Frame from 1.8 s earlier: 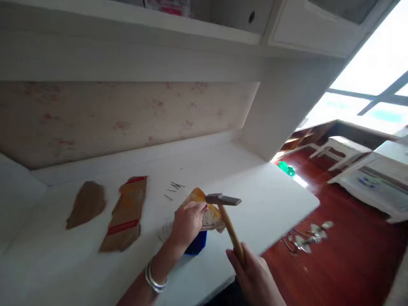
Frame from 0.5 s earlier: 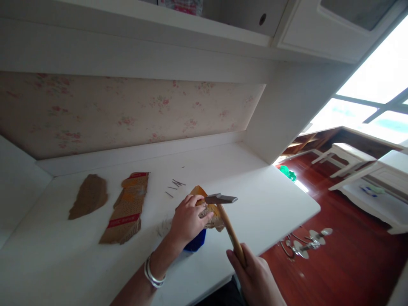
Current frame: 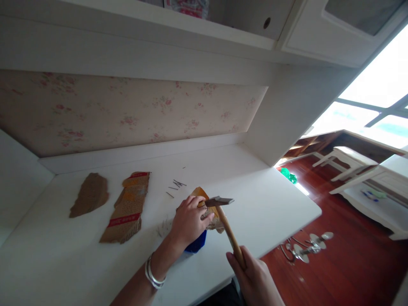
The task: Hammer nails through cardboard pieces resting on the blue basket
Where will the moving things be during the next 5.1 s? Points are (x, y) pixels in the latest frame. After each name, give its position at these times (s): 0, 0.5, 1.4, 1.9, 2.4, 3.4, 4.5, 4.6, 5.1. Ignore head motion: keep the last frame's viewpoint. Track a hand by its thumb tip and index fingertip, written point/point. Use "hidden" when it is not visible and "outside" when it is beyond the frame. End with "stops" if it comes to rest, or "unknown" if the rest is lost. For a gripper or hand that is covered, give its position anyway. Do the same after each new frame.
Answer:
wooden-handled hammer: (227, 226) (228, 225) (225, 229) (236, 224) (239, 226) (246, 229) (245, 229) (245, 228) (244, 225)
small metal nail: (170, 195) (170, 195) (170, 195) (170, 195) (172, 195) (187, 200) (208, 205) (210, 204) (212, 206)
left hand: (212, 213)/(209, 213) (211, 214)/(208, 204) (211, 214)/(207, 200) (211, 211)/(207, 198) (168, 196)/(172, 196) (188, 202)/(189, 203) (209, 206)/(209, 206) (211, 205)/(212, 206) (213, 207)/(214, 209)

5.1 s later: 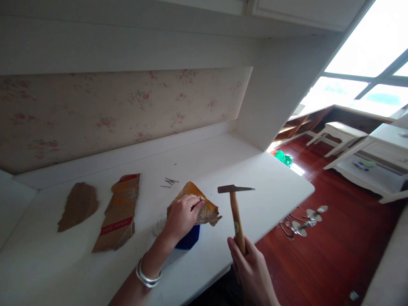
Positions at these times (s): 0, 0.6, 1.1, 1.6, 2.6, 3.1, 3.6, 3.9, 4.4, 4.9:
wooden-handled hammer: (236, 215) (220, 217) (221, 218) (227, 217) (222, 218) (227, 215) (221, 218) (220, 221) (223, 220) (227, 224)
left hand: (203, 202)/(205, 204) (203, 201)/(204, 207) (202, 202)/(204, 208) (202, 203)/(205, 207) (202, 203)/(204, 209) (202, 204)/(205, 209) (206, 209)/(206, 207) (204, 216)/(205, 208) (207, 220)/(208, 205) (207, 220)/(208, 205)
right hand: (229, 239)/(234, 254) (220, 245)/(231, 261) (223, 247)/(233, 263) (225, 248)/(234, 262) (224, 248)/(234, 262) (226, 247)/(235, 261) (226, 249)/(233, 262) (227, 252)/(233, 262) (230, 252)/(235, 259) (232, 255)/(235, 258)

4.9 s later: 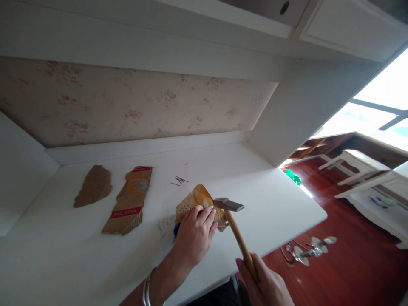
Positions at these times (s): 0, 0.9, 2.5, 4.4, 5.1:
wooden-handled hammer: (236, 232) (230, 229) (226, 225) (238, 220) (221, 213)
small metal nail: (175, 184) (175, 184) (175, 184) (182, 196) (189, 198)
left hand: (216, 224)/(218, 210) (212, 226)/(216, 217) (210, 228)/(215, 219) (183, 197)/(184, 197) (190, 202)/(190, 200)
right hand: (238, 264)/(241, 268) (237, 264)/(239, 266) (239, 258)/(249, 271) (228, 250)/(231, 263) (215, 244)/(223, 259)

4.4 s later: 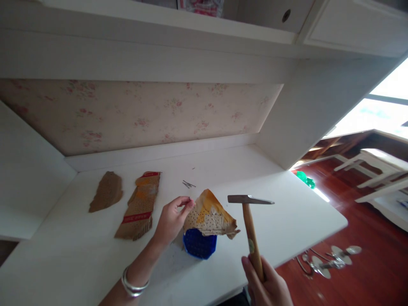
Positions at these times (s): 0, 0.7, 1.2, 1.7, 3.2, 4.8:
wooden-handled hammer: (249, 227) (231, 219) (222, 219) (217, 223) (216, 225) hidden
small metal nail: (191, 201) (198, 204) (199, 203) (198, 206) hidden hidden
left hand: (193, 202)/(193, 203) (199, 207)/(200, 205) (200, 208)/(201, 206) (198, 208)/(204, 207) (201, 215)/(201, 209) (187, 186)/(190, 186)
right hand: (241, 258)/(245, 273) (227, 252)/(235, 268) (220, 250)/(228, 266) (218, 255)/(224, 269) (218, 258)/(225, 272) unknown

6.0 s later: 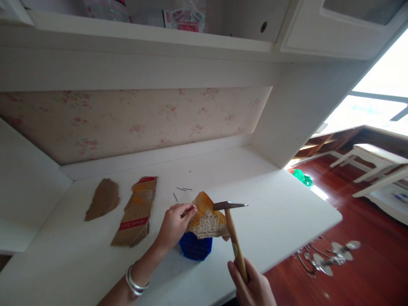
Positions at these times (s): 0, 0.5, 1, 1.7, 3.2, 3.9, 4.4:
wooden-handled hammer: (232, 230) (227, 230) (216, 226) (218, 223) (213, 230) (212, 232) (217, 228)
left hand: (195, 209)/(196, 209) (197, 210)/(198, 208) (197, 210)/(201, 211) (197, 211)/(201, 211) (198, 213)/(201, 213) (200, 222)/(196, 205) (180, 209)/(179, 200)
right hand: (229, 264)/(235, 279) (225, 263)/(233, 281) (216, 258)/(225, 274) (217, 257)/(224, 270) (217, 261)/(224, 272) (218, 262)/(226, 274) (220, 261)/(229, 273)

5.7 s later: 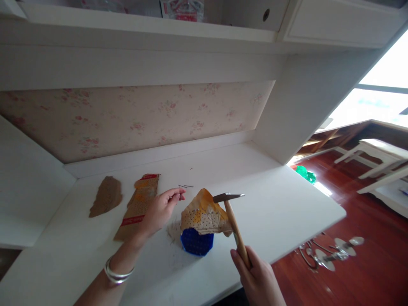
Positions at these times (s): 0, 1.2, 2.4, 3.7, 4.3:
wooden-handled hammer: (233, 223) (233, 223) (225, 223) (222, 226) (222, 228)
small metal nail: (182, 195) (204, 206) (205, 207) (204, 209) (204, 211)
left hand: (179, 194)/(184, 193) (203, 206)/(204, 204) (205, 208)/(208, 209) (204, 211)/(208, 213) (204, 211)/(207, 216)
right hand: (233, 253)/(241, 268) (232, 254)/(241, 271) (227, 255)/(235, 270) (226, 257)/(236, 272) (227, 260)/(235, 274)

